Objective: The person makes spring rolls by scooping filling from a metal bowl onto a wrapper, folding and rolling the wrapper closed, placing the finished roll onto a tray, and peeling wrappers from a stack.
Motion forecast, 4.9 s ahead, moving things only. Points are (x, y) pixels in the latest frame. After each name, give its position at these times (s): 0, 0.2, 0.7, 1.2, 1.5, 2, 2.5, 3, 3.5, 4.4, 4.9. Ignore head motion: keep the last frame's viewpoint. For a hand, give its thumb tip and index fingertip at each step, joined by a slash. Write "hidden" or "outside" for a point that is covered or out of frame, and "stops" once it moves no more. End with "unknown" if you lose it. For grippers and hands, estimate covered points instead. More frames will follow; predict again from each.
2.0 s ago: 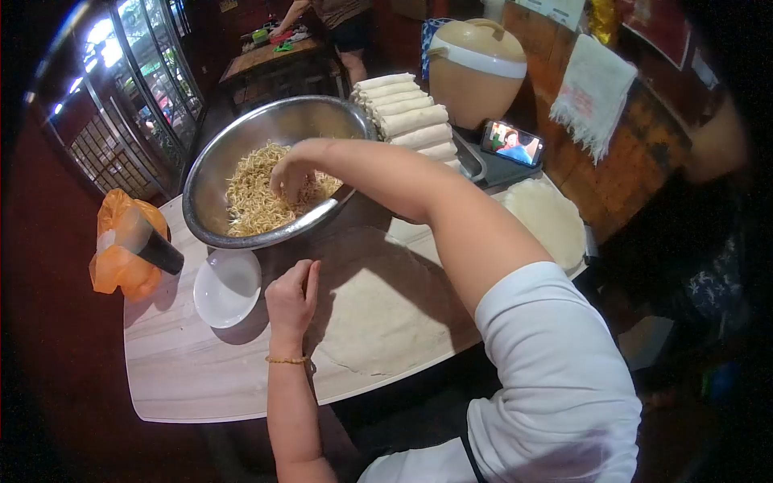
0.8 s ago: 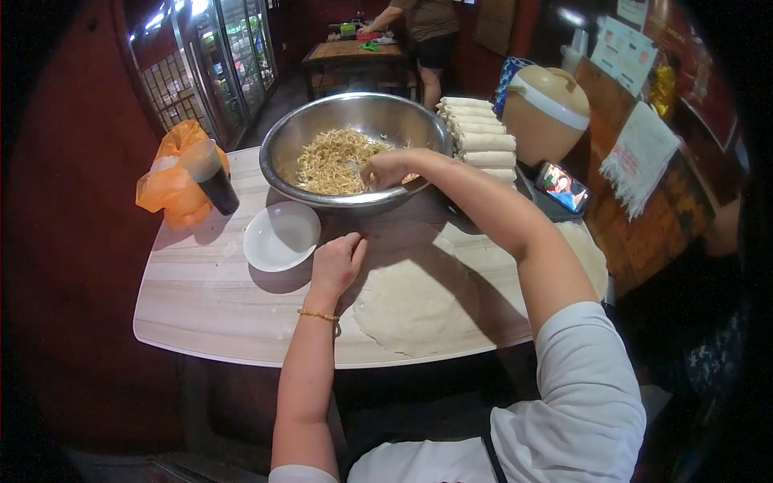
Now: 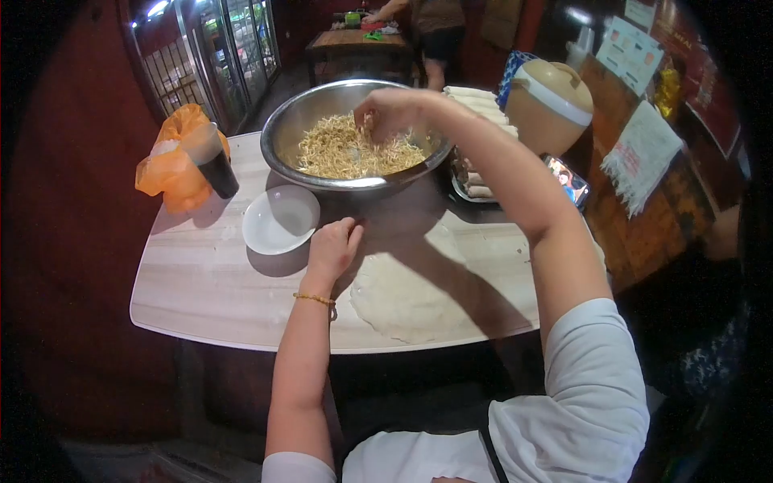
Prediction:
handful of bean sprout filling: (371, 122) (383, 117) (403, 271) (412, 270) (408, 270) (414, 272) (412, 271) (418, 270) (410, 271) stops
left hand: (361, 223)/(355, 226) (356, 223)/(351, 220) (413, 283)/(397, 224) (410, 289)/(401, 243) (421, 290)/(412, 237) (410, 284)/(405, 251) (410, 292)/(405, 236) (418, 285)/(419, 256) (407, 270)/(406, 244) (374, 241)/(370, 232) (372, 241)/(367, 232)
right hand: (379, 140)/(365, 129) (393, 142)/(369, 122) (414, 286)/(389, 268) (431, 274)/(417, 256) (424, 274)/(416, 258) (427, 285)/(416, 254) (421, 264)/(414, 252) (362, 172)/(357, 163) (363, 170)/(357, 163) (384, 148)/(377, 139) (395, 136)/(392, 127)

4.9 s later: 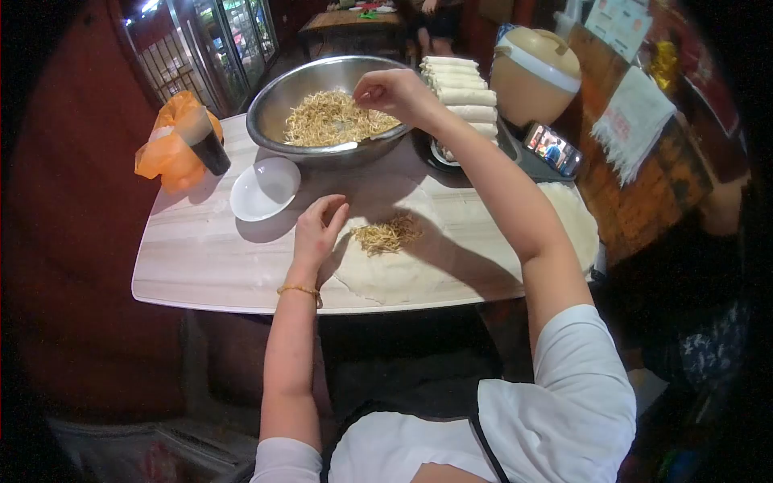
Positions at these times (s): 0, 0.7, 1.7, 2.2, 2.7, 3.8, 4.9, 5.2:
left hand: (345, 204)/(342, 196) (381, 236)/(377, 218) (400, 242)/(395, 210) (394, 243)/(390, 204) (324, 218)/(311, 218) (360, 215)/(347, 211) (382, 250)/(371, 230) (370, 259)/(372, 241)
right hand: (361, 102)/(357, 94) (402, 236)/(397, 223) (412, 242)/(398, 213) (405, 240)/(395, 213) (419, 191)/(430, 187) (415, 200)/(418, 192) (417, 244)/(404, 215) (427, 251)/(424, 235)

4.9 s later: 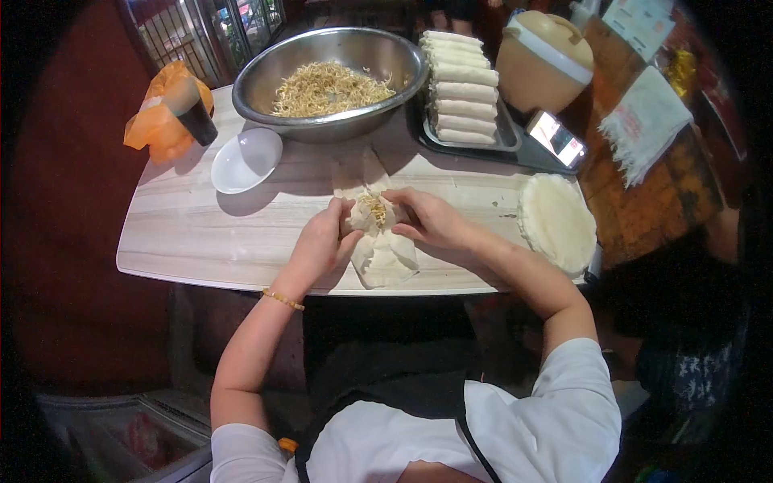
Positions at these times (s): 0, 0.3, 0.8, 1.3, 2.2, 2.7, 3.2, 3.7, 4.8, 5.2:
round spring roll wrapper: (377, 222) (375, 221) (372, 214) (371, 207) (367, 205) (370, 191) (374, 195) (375, 192) (365, 186) (362, 181)
left hand: (360, 230)/(350, 209) (347, 240)/(350, 220) (354, 250)/(354, 231) (357, 214)/(357, 198) (372, 242)/(364, 175) (369, 202)/(368, 188) (362, 184)/(356, 192) (367, 206)/(372, 184) (359, 194)/(359, 177) (355, 187)/(349, 176)
right hand: (398, 226)/(386, 194) (409, 234)/(407, 218) (399, 228)/(390, 212) (381, 200)/(385, 193) (398, 238)/(389, 213) (377, 195)/(382, 186) (369, 188)/(374, 182) (367, 184)/(373, 179) (381, 191)/(373, 178) (377, 181)/(371, 167)

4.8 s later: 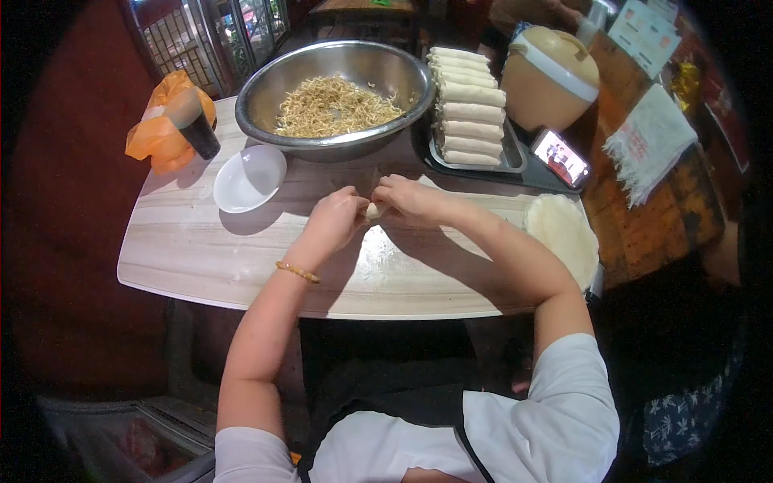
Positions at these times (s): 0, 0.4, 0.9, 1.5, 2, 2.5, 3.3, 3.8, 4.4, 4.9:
round spring roll wrapper: (371, 210) (367, 204) (368, 201) (364, 198) (353, 181) (287, 192) (235, 175) (235, 175) (404, 268) (412, 298)
left hand: (364, 217)/(364, 200) (361, 210)/(354, 198) (358, 201)/(346, 199) (353, 206)/(347, 209) (314, 226)/(296, 193) (282, 259)/(273, 233) (279, 259)/(272, 239) (281, 260)/(276, 243) (397, 269)/(403, 245) (400, 305)/(408, 283)
right hand: (386, 214)/(379, 201) (382, 204)/(376, 189) (378, 200)/(377, 192) (380, 197)/(380, 193) (362, 185)/(359, 170) (288, 203)/(307, 186) (233, 181)/(248, 168) (244, 181)/(251, 164) (408, 275)/(414, 256) (422, 322)/(422, 290)

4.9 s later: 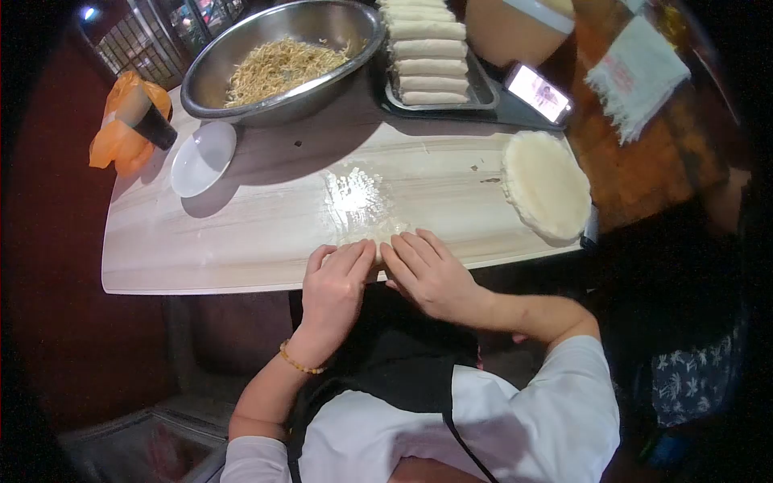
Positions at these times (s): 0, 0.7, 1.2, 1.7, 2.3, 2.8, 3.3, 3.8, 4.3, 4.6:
round spring roll wrapper: (377, 258) (376, 228) (375, 234) (380, 249) (362, 228) (351, 203) (491, 65) (478, 88) stops
left hand: (365, 267)/(370, 242) (364, 222)/(359, 194) (367, 222)/(359, 193) (375, 235)/(368, 230) (352, 239)/(350, 200) (334, 160)/(321, 129) (332, 141)/(326, 122) (331, 142)/(328, 123) (324, 162)/(304, 152) (365, 172)/(345, 149)
right hand: (392, 284)/(387, 248) (378, 244)/(379, 200) (384, 236)/(380, 217) (391, 248)/(391, 232) (378, 220)/(377, 207) (372, 217)/(365, 202) (491, 64)/(502, 55) (470, 81)/(471, 82) (505, 108)/(504, 104) (534, 202)/(538, 188)

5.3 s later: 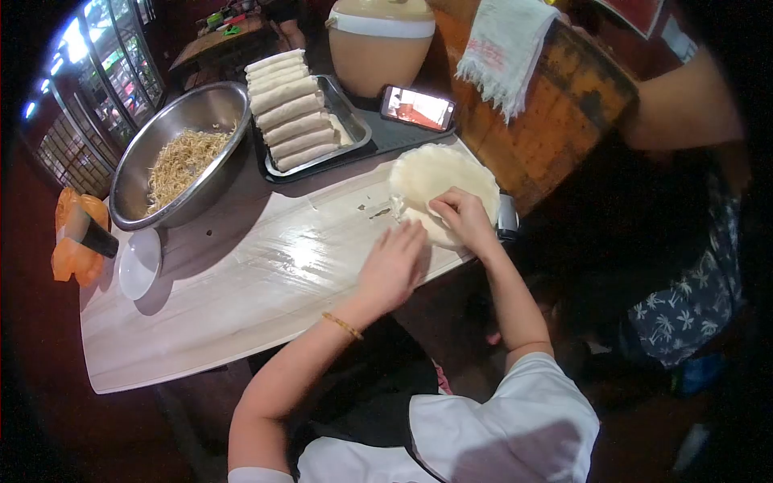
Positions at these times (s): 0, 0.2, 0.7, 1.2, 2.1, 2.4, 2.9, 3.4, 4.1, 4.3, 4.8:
round spring roll wrapper: (442, 190) (444, 188) (449, 189) (443, 192) (455, 176) (411, 193) (401, 189) (399, 191) (401, 199) (407, 202) (414, 193)
left hand: (417, 265)/(426, 229) (408, 245)/(413, 208) (415, 238)/(419, 199) (404, 211)/(409, 182) (432, 226)/(430, 209) (385, 184)/(393, 186) (374, 200)/(378, 202) (372, 207)/(372, 206) (379, 217)/(375, 216) (364, 214)/(359, 213) (418, 204)/(408, 192)
right hand: (434, 203)/(435, 202) (435, 201)/(437, 200) (460, 211)/(462, 205) (475, 186)/(483, 180) (457, 186)/(464, 180) (414, 225)/(410, 207) (392, 222)/(398, 210) (398, 215)/(399, 211) (413, 198)/(413, 200) (433, 182)/(432, 187) (423, 191)/(434, 182)

